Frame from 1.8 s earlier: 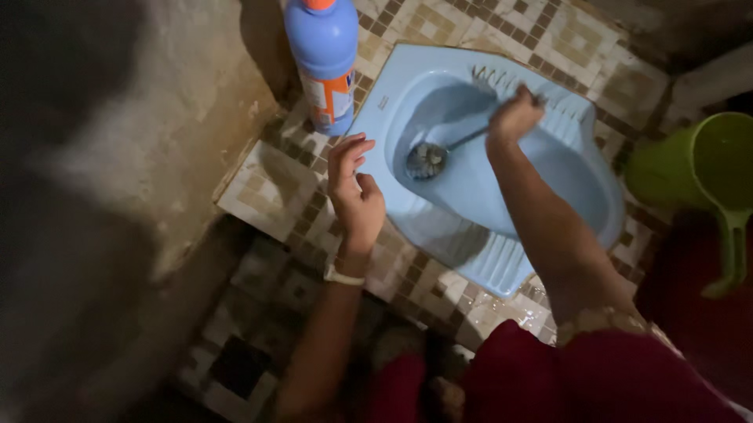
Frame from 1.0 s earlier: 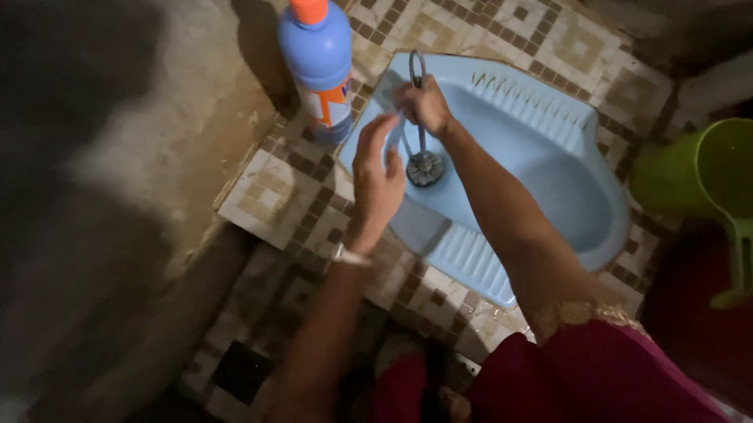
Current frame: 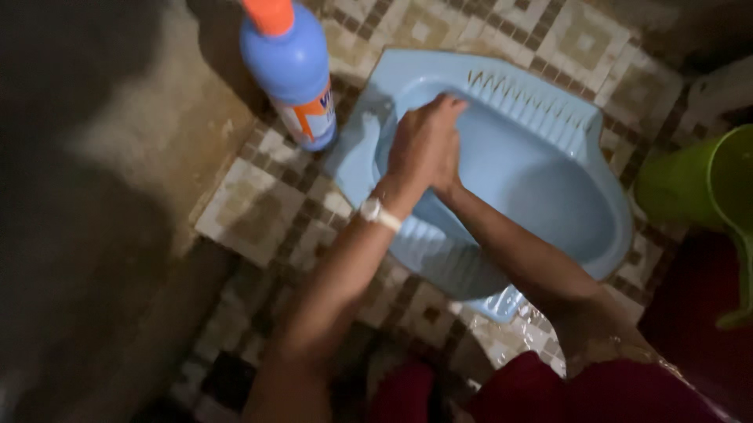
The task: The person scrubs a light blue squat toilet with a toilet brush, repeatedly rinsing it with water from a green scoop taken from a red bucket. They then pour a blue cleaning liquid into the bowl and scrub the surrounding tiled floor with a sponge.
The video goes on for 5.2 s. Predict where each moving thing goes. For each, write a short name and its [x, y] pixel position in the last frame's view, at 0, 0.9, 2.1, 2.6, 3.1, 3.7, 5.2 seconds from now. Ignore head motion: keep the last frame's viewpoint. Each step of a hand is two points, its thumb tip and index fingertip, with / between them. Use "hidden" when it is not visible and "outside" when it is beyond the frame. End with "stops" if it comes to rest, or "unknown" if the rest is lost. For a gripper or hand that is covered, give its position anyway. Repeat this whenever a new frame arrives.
grey toilet brush: [425, 151] [436, 153] [408, 168] [441, 151] [387, 167] [426, 139] [421, 135]
green plastic water scoop: [712, 190] [712, 190] [712, 190] [712, 190] [712, 190] [712, 190] [583, 131]
left hand: [454, 118]/[467, 101] [408, 132]/[393, 102] [334, 149]/[335, 129] [339, 163]/[342, 142] [348, 159]/[344, 129] [440, 83]/[424, 83] [435, 129]/[431, 130]
right hand: [407, 144]/[421, 122] [437, 133]/[436, 142] [405, 200]/[396, 199] [454, 132]/[454, 139] [375, 166]/[385, 169] [725, 194]/outside [567, 209]/[560, 183]

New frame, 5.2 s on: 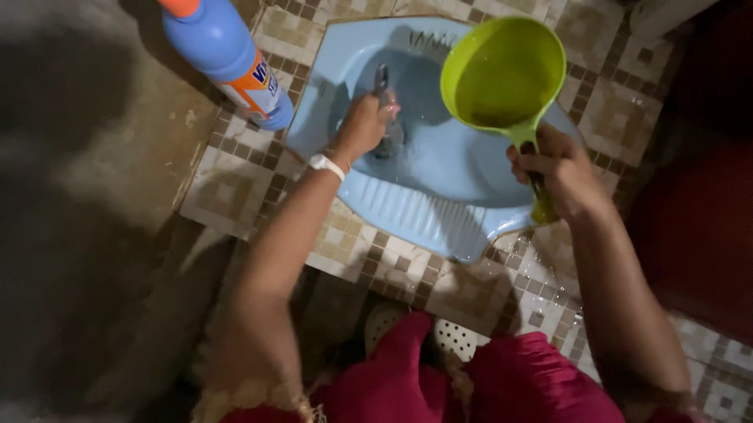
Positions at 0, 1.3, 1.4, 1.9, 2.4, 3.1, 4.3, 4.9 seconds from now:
grey toilet brush: [384, 118] [389, 116] [394, 127] [397, 127] [378, 116] [405, 104] [422, 138] [413, 103]
green plastic water scoop: [504, 85] [531, 100] [517, 100] [490, 82] [632, 100] [639, 98] stops
left hand: [395, 109]/[393, 111] [417, 43]/[396, 82] [391, 36]/[388, 79] [422, 76]/[425, 66] [396, 68]/[390, 83] [376, 50]/[387, 46] [354, 104]/[351, 81] [346, 109]/[343, 80]
right hand: [521, 165]/[513, 141] [535, 188]/[534, 160] [523, 181]/[522, 152] [504, 166]/[499, 144] [627, 150]/[617, 152] [384, 112]/[388, 98] [421, 134]/[444, 145] [402, 64]/[415, 81]

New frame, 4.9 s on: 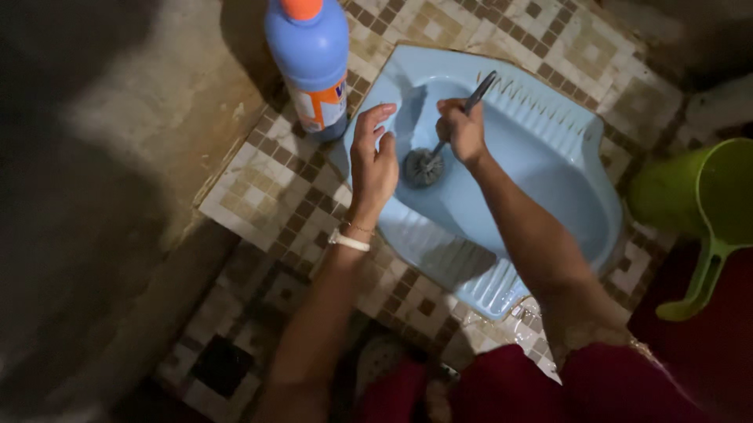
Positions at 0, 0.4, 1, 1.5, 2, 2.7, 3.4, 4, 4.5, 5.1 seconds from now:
grey toilet brush: [445, 139] [463, 154] [447, 178] [427, 147] [446, 138] [451, 160] [446, 153] [426, 170] [449, 167] [445, 183]
left hand: [388, 135]/[392, 108] [385, 139]/[389, 113] [373, 151]/[384, 122] [372, 154]/[379, 120] [405, 133]/[415, 105] [406, 146]/[417, 130] [394, 147]/[409, 126] [399, 148]/[413, 129] [406, 156]/[418, 139] [403, 161]/[415, 140]
right hand: [442, 99]/[452, 118] [498, 111]/[493, 131] [440, 179]/[449, 186] [416, 138]/[418, 144] [442, 102]/[457, 105] [462, 150]/[471, 143] [466, 143]/[473, 138] [442, 165]/[449, 164] [464, 162]/[468, 162] [460, 202]/[461, 202]

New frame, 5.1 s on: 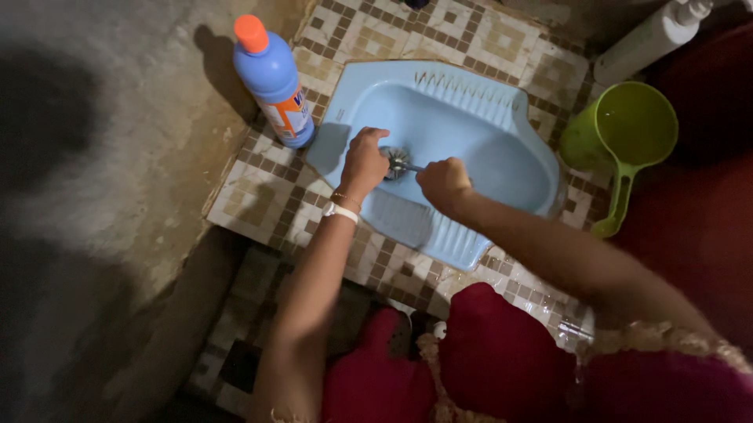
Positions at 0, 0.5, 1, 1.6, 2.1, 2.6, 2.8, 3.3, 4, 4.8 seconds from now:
grey toilet brush: [418, 169] [419, 178] [454, 145] [425, 165] [413, 173] [404, 164] [412, 160] [456, 150] [414, 142] [504, 146]
green plastic water scoop: [622, 132] [622, 132] [622, 132] [622, 132] [622, 132] [622, 132] [622, 132] [580, 123] [483, 94] outside
left hand: [377, 155]/[385, 135] [371, 151]/[381, 132] [368, 155]/[375, 137] [360, 155]/[368, 136] [381, 165]/[387, 147] [411, 172]/[425, 151] [429, 162]/[433, 157] [479, 153]/[472, 150] [422, 136]/[429, 138] [508, 144]/[505, 144]
right hand: [433, 183]/[434, 184] [438, 187]/[435, 181] [485, 146]/[489, 155] [443, 165]/[448, 168] [415, 185]/[419, 179] [609, 144]/[611, 130] [607, 181]/[609, 182] [568, 189]/[585, 164] [498, 159]/[500, 140] outside

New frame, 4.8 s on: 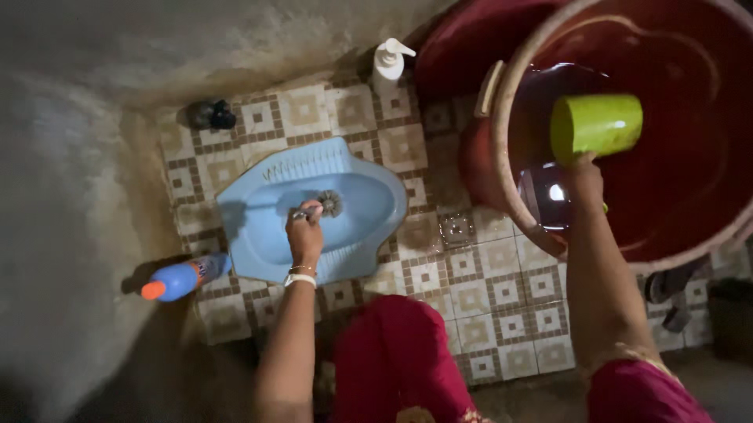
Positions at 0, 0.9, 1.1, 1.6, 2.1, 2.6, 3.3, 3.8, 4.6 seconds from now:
grey toilet brush: [315, 209] [340, 236] [351, 246] [386, 254] [378, 238] [364, 238] [395, 249] [365, 249] [402, 255]
green plastic water scoop: [595, 128] [609, 164] [561, 207] [448, 245] [437, 225] [411, 227] [422, 225] [428, 222] [430, 219]
left hand: [317, 207]/[316, 205] [343, 237]/[345, 237] [365, 259]/[365, 251] [401, 265]/[402, 258] [396, 249]/[401, 249] [385, 258]/[390, 255] [398, 272]/[398, 265] [400, 278]/[392, 270] [397, 292]/[389, 272]
right hand: [555, 164]/[591, 154] [624, 234]/[613, 231] [593, 289]/[582, 276] [479, 289]/[480, 287] [465, 266]/[467, 260] [442, 267]/[444, 261] [455, 262]/[458, 256] [456, 260]/[460, 254] [460, 259]/[465, 255]

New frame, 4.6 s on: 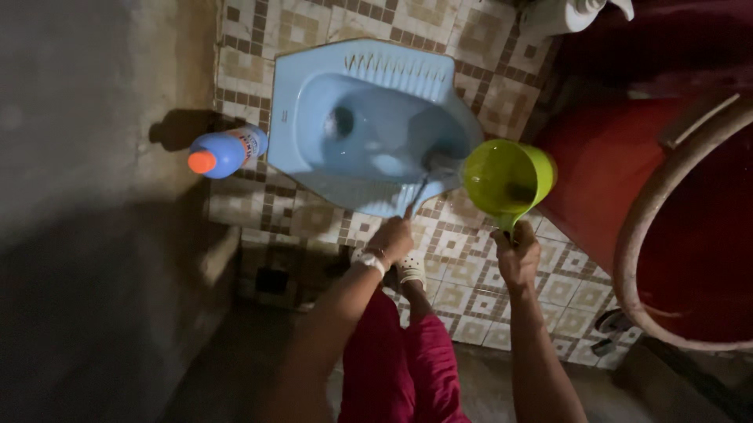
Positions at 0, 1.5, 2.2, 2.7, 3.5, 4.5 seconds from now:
grey toilet brush: [421, 190] [379, 188] [306, 170] [321, 147] [361, 145] [300, 164]
green plastic water scoop: [508, 182] [497, 181] [447, 160] [456, 158] [491, 158] [425, 163]
left hand: [399, 225]/[397, 200] [381, 233]/[375, 205] [320, 206]/[311, 196] [337, 176]/[334, 179] [374, 182]/[372, 168] [302, 199]/[295, 172]
right hand: [497, 233]/[503, 230] [489, 232]/[492, 229] [444, 214]/[447, 205] [442, 207]/[448, 199] [470, 211]/[476, 202] [420, 218]/[427, 201]

